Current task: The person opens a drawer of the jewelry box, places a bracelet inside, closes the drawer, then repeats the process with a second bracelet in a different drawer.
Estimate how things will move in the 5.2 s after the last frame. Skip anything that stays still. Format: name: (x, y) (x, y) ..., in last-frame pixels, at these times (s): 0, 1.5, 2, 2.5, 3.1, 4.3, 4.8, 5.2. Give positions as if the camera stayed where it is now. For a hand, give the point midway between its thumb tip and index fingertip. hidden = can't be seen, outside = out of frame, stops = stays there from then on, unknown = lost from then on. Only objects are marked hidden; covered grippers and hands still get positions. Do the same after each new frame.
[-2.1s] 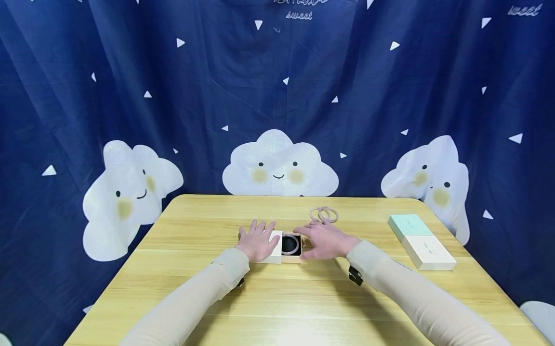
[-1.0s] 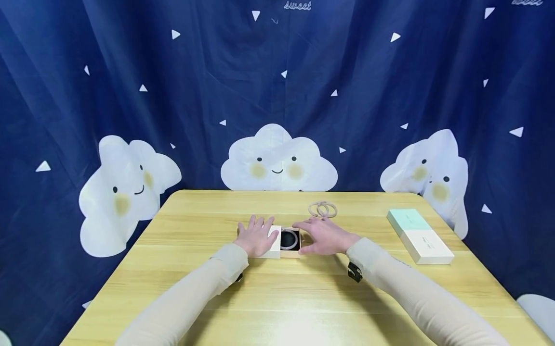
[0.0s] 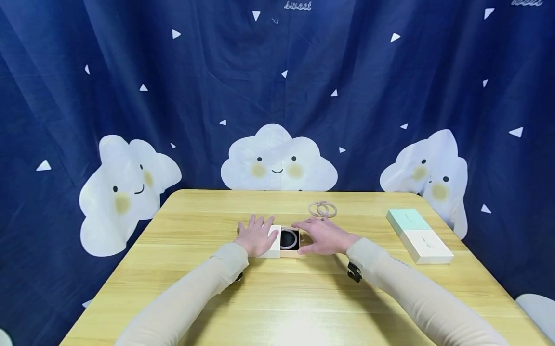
right hand: (293, 240) (289, 240) (289, 239) (288, 239) (285, 240) (281, 239) stops

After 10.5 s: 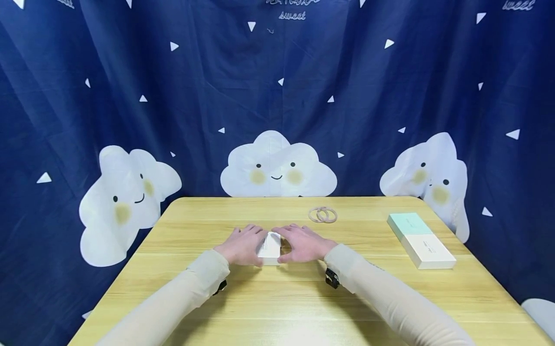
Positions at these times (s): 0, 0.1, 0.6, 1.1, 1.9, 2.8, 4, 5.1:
white jewelry box with sliding drawer: (266, 249) (266, 249) (266, 249) (263, 248) (249, 248) (230, 249) (218, 248) (217, 247)
left hand: (265, 250) (264, 249) (263, 250) (261, 250) (247, 247) (227, 246) (213, 247) (213, 247)
right hand: (272, 246) (272, 246) (272, 246) (269, 245) (255, 246) (236, 246) (222, 246) unknown

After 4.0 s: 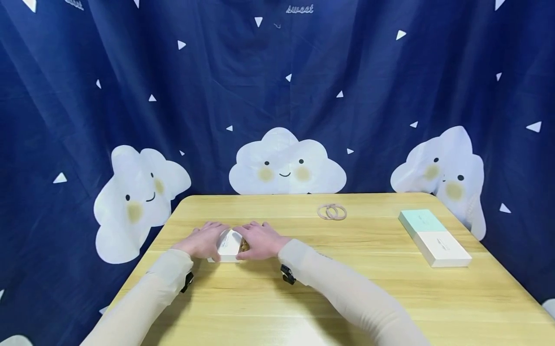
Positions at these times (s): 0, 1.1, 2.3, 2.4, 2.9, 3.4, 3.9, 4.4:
left hand: (223, 245) (222, 245) (234, 229) (234, 227) (239, 227) (240, 228) unknown

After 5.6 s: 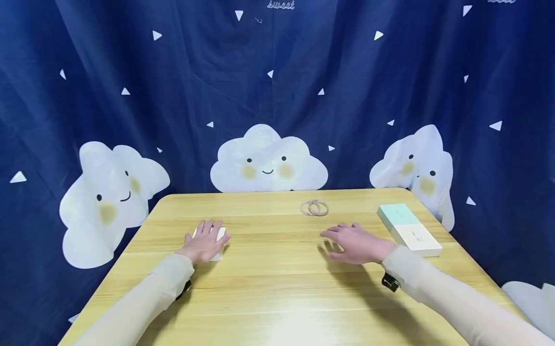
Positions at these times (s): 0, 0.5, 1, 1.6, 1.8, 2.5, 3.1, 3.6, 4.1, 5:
right hand: (323, 246) (344, 242) (364, 237) (381, 235) (385, 235) (398, 240) (405, 241) stops

